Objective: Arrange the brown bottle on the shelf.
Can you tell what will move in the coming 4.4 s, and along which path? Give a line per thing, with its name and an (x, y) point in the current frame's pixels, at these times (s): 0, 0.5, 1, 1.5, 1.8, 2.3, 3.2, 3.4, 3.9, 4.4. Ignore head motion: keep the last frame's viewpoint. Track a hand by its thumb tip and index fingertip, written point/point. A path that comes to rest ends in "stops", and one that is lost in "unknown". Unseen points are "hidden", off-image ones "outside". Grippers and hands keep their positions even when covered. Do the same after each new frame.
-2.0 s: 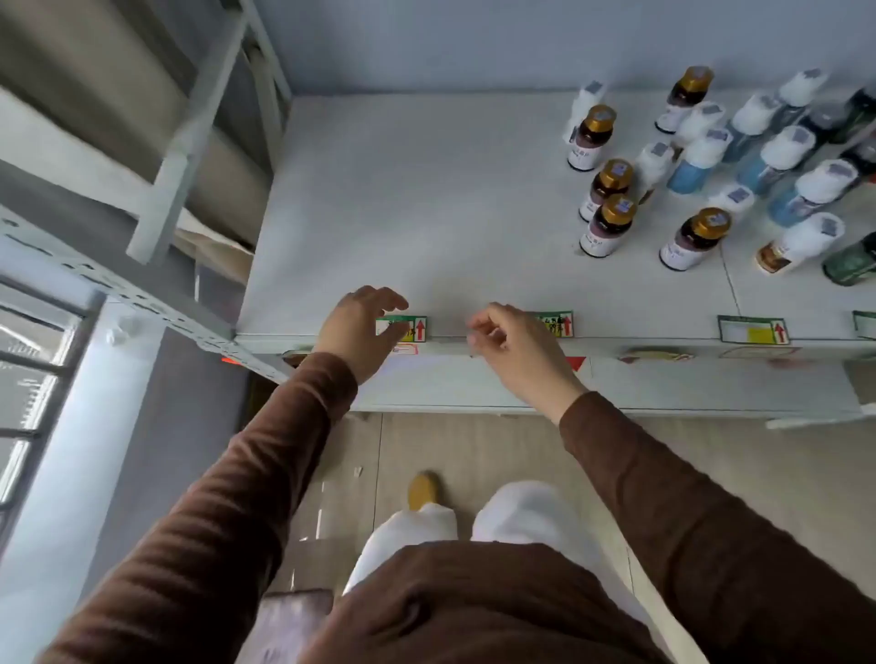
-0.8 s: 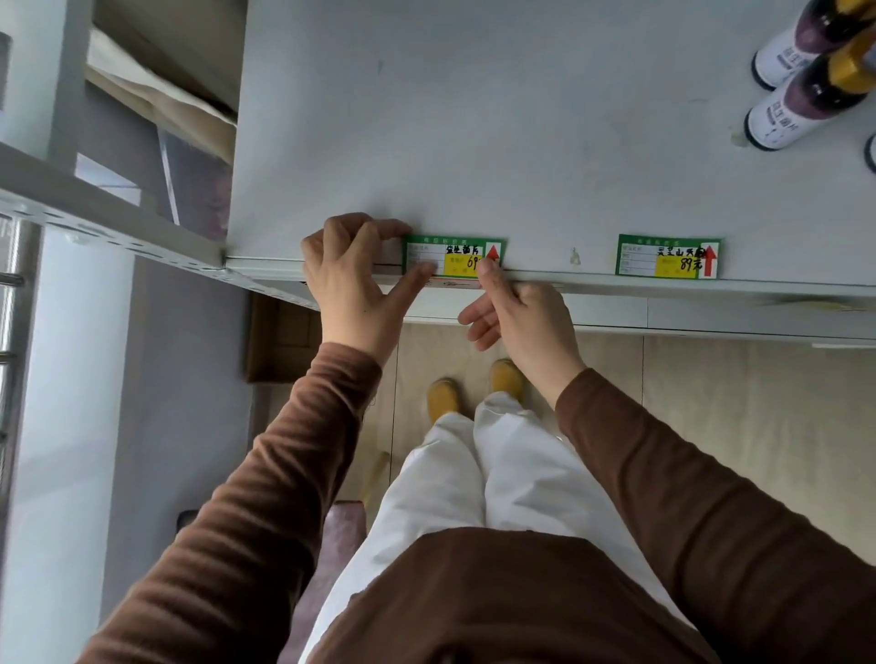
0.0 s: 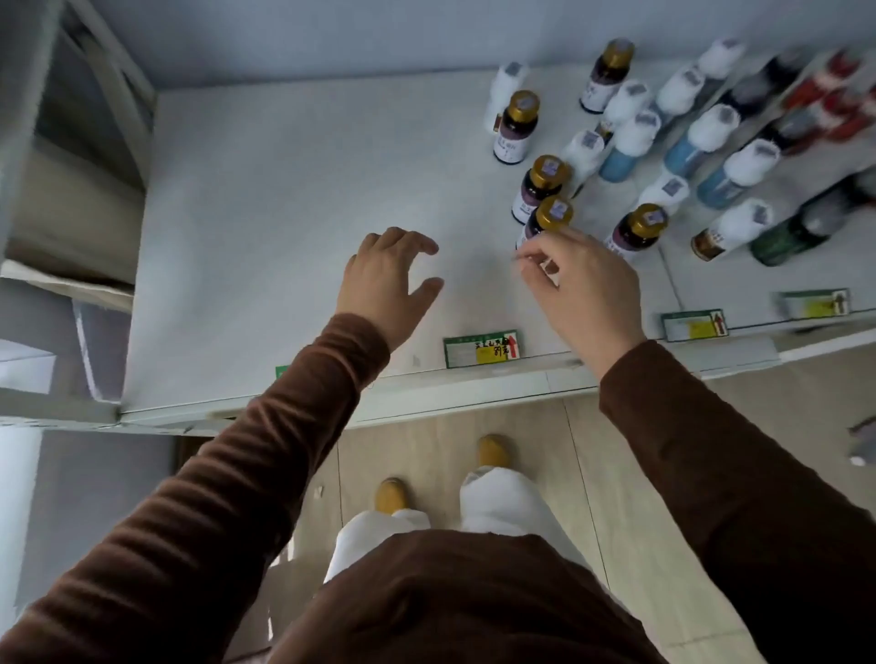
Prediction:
brown bottle with gold cap: (547, 226) (542, 228) (536, 204) (355, 219) (290, 293) (294, 317) stops
brown bottle with gold cap: (541, 188) (541, 188) (541, 188) (541, 188) (541, 188) (541, 188) (538, 189) (530, 189) (549, 141) (456, 137)
left hand: (436, 277)/(432, 251) (549, 258)/(522, 239) (544, 242)/(527, 220) (366, 262)/(351, 226) (266, 324)/(270, 279) (241, 320)/(241, 285) (524, 224)/(507, 193) (544, 216)/(524, 201) (534, 147)/(544, 160) (460, 185)/(445, 143)
right hand: (527, 259)/(524, 260) (554, 234)/(552, 194) (551, 179)/(543, 158) (350, 213)/(344, 165) (284, 300)/(285, 260) (289, 336)/(282, 287) (560, 187)/(547, 148) (550, 190)/(537, 153) (565, 83)/(582, 107) (462, 119)/(461, 103)

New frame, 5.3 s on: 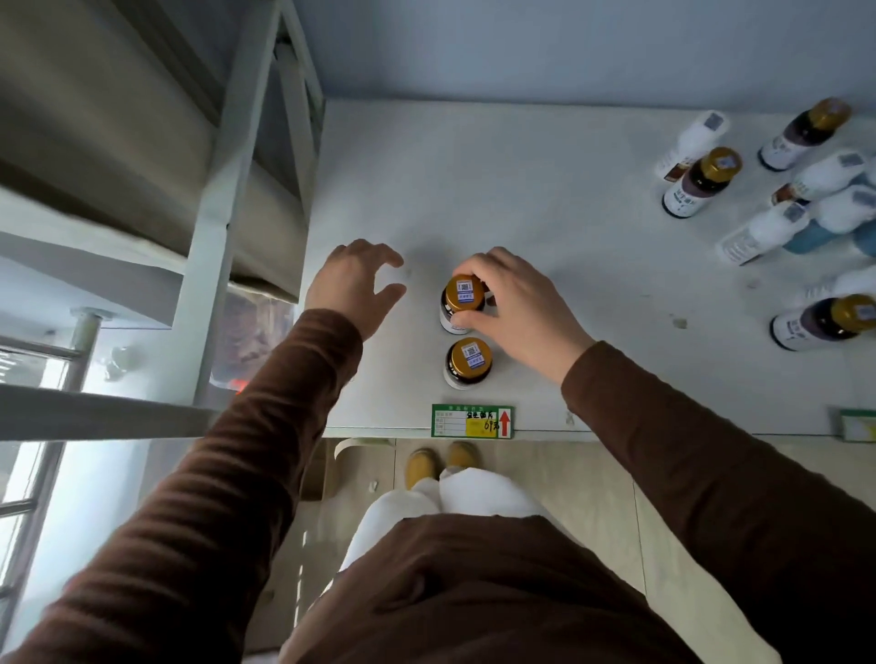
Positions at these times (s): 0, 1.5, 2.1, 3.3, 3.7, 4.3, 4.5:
brown bottle with gold cap: (701, 182) (712, 174) (693, 142) (458, 245) stops
left hand: (398, 283)/(396, 262) (717, 204)/(697, 190) (701, 180)/(693, 150) (415, 235)/(414, 211) (516, 198)/(519, 162) (787, 313)/(783, 274) (810, 344)/(797, 297)
right hand: (456, 316)/(460, 282) (736, 162)/(734, 141) (728, 110)/(710, 101) (456, 256)/(460, 216) (569, 221)/(578, 190) outside/(872, 265) outside/(873, 280)

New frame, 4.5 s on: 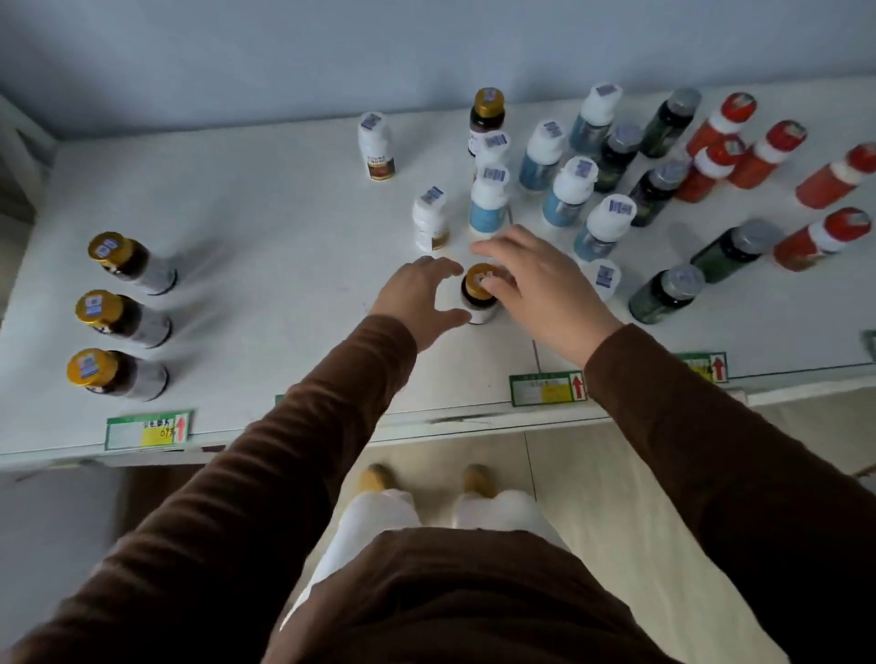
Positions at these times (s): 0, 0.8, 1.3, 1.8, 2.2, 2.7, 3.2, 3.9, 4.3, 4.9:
brown bottle with gold cap: (479, 292) (475, 255) (371, 234) (172, 190) (144, 205) (146, 213) stops
brown bottle with gold cap: (486, 119) (486, 119) (486, 119) (486, 119) (486, 119) (486, 119) (486, 119) (486, 119) (483, 116) (470, 51)
left hand: (467, 316)/(459, 274) (459, 279)/(475, 267) (385, 281)/(356, 239) (88, 194)/(91, 165) (84, 214)/(86, 191) (86, 213)/(86, 190) (179, 161)/(183, 131) (457, 149)/(446, 119) (483, 159)/(479, 142) (445, 61)/(466, 76)
right hand: (489, 277)/(476, 249) (474, 212)/(473, 208) (370, 217)/(357, 186) (136, 192)/(134, 159) (108, 202)/(108, 176) (115, 212)/(109, 173) (236, 166)/(244, 150) (502, 91)/(500, 73) (480, 119)/(486, 98) outside/(474, 11)

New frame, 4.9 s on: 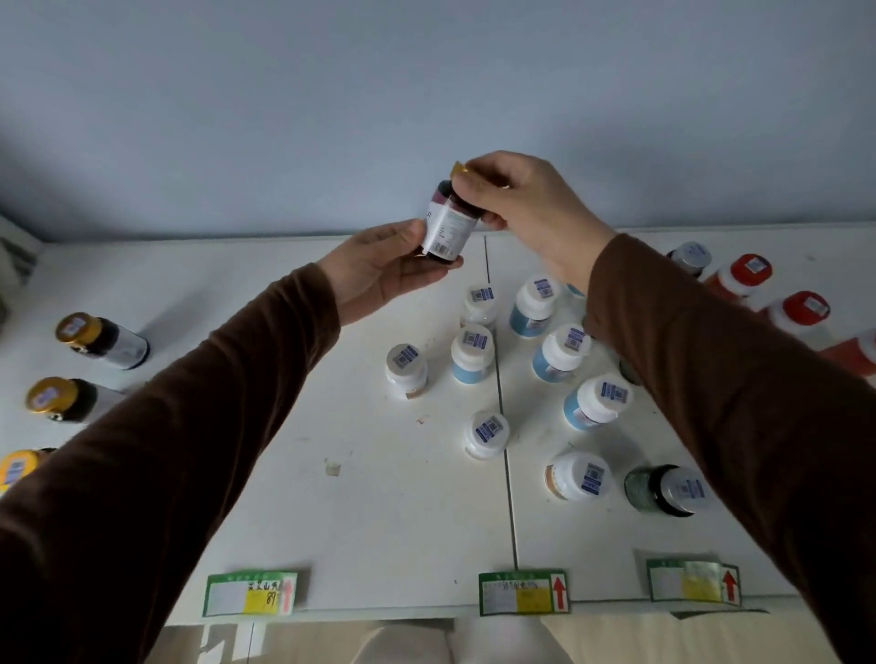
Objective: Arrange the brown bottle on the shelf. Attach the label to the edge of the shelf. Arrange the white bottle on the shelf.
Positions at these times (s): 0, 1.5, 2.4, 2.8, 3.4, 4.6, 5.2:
brown bottle with gold cap: (453, 215) (117, 279) (128, 280) stops
left hand: (423, 229)/(449, 235) (74, 293)/(77, 266) (71, 365)/(80, 328) (204, 579)/(212, 535) (231, 603)/(220, 568) (371, 545)/(367, 503) (509, 461)/(477, 423)
right hand: (455, 179)/(457, 183) (91, 289)/(103, 255) (126, 371)/(141, 351) (247, 575)/(248, 570) (269, 608)/outside (451, 525)/(471, 524) (507, 448)/(470, 413)

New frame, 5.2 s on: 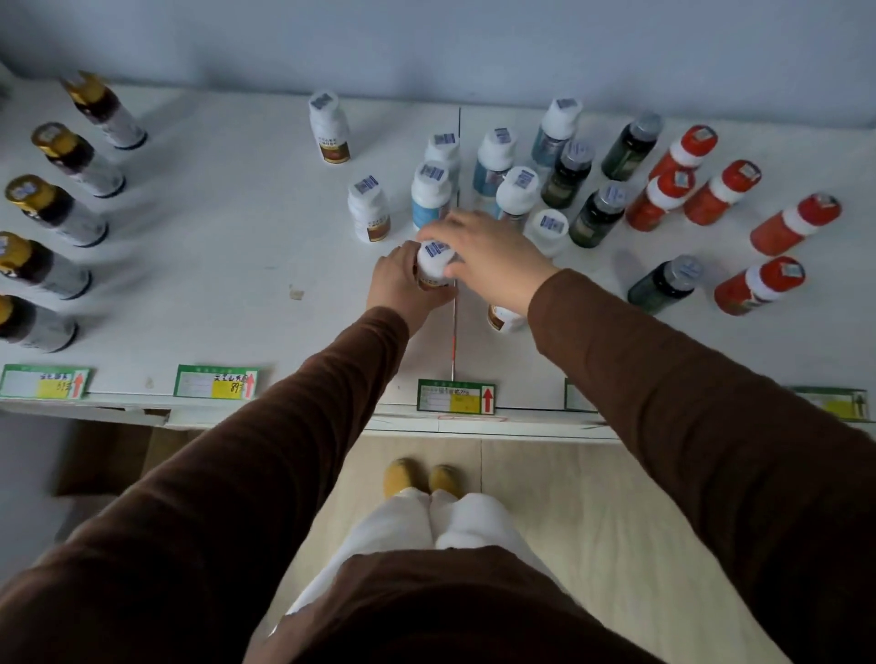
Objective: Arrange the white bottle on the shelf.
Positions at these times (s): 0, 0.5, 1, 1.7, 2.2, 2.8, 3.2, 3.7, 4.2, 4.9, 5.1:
white bottle with brown label: (435, 263) (430, 243) (322, 253) (196, 326) (202, 329) stops
white bottle with brown label: (368, 208) (368, 208) hidden hidden hidden (371, 206) (370, 212) (354, 139) (293, 169) (229, 273) (230, 276)
left hand: (456, 291)/(432, 262) (410, 261)/(426, 256) (319, 302)/(316, 256) (161, 305)/(170, 271) (200, 266)/(212, 233) (359, 238)/(349, 196) (386, 232)/(362, 216) (320, 135)/(354, 151) (269, 206)/(274, 173) (177, 247)/(184, 216) (182, 245)/(189, 216)
right hand: (452, 268)/(423, 236) (427, 203)/(431, 207) (319, 244)/(315, 217) (181, 334)/(175, 301) (209, 268)/(232, 250) (368, 182)/(354, 153) (377, 196)/(352, 179) (338, 63)/(369, 100) (273, 149)/(277, 124) (194, 278)/(197, 244) (185, 279)/(196, 245)

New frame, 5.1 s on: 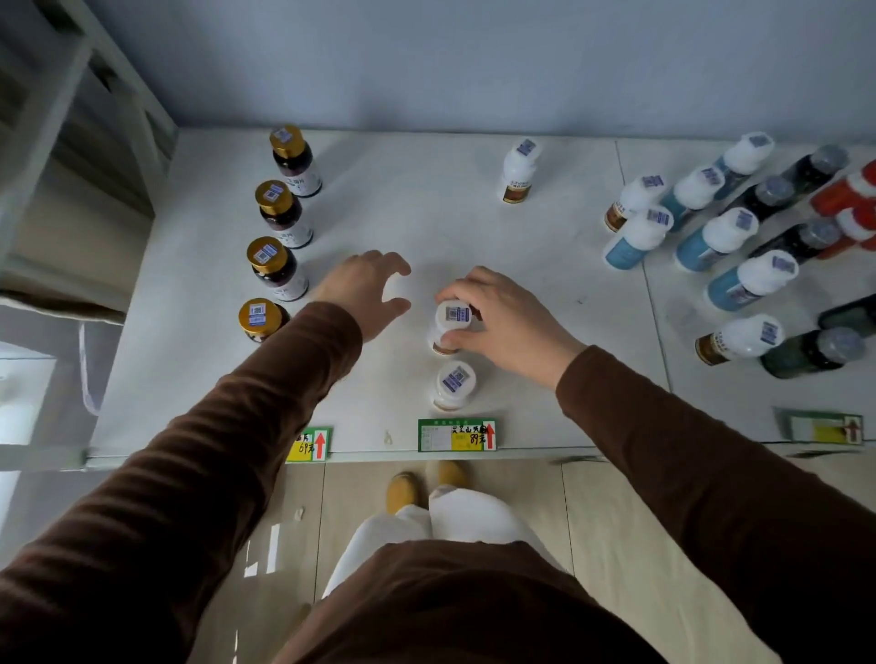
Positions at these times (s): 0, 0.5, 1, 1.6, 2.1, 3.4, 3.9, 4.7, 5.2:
white bottle with brown label: (519, 171) (519, 171) (517, 169) (550, 121) (474, 206) hidden (447, 258) hidden hidden
white bottle with brown label: (635, 201) (635, 201) (635, 201) (635, 201) (635, 201) hidden (636, 193) (656, 115) (620, 114)
left hand: (407, 298)/(406, 268) (469, 221)/(461, 189) (526, 200)/(505, 179) (522, 122)/(548, 141) (447, 236)/(452, 204) (603, 208)/(600, 171) (606, 222)/(605, 195) (647, 124)/(647, 124) (626, 160)/(601, 120)
right hand: (443, 338)/(441, 301) (533, 194)/(528, 178) (538, 166)/(507, 147) (564, 58)/(571, 86) (480, 203)/(473, 173) (643, 210)/(636, 183) (668, 187)/(645, 158) (687, 76)/(665, 66) (638, 105)/(624, 77)

